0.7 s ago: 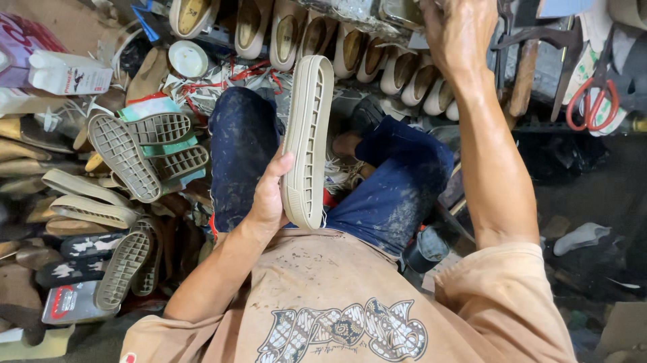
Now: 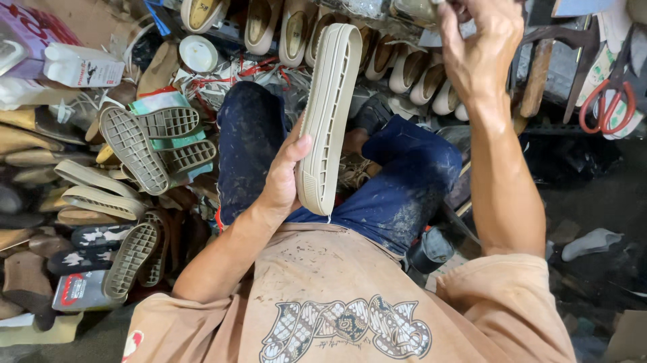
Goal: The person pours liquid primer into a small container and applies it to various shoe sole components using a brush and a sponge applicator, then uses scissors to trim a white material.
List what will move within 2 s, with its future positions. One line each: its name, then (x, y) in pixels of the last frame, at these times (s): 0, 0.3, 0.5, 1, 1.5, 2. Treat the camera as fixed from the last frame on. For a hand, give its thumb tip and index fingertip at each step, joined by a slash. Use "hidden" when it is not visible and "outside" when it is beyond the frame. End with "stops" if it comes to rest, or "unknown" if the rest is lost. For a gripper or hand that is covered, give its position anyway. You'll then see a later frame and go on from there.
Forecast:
beige rubber shoe sole: (328, 119) (350, 141) (351, 151) (337, 157) (309, 176) (314, 279)
small sponge applicator: hidden hidden hidden (347, 213) (331, 242) hidden
left hand: (310, 145)/(331, 112) (330, 175)/(335, 127) (331, 197)/(333, 137) (320, 190)/(325, 135) (297, 261)/(293, 182) (302, 263)/(309, 231)
right hand: (450, 12)/(446, 23) (396, 80)/(393, 81) (383, 131)/(379, 125) (356, 212)/(354, 209) (337, 250)/(336, 247) (330, 287)/(328, 289)

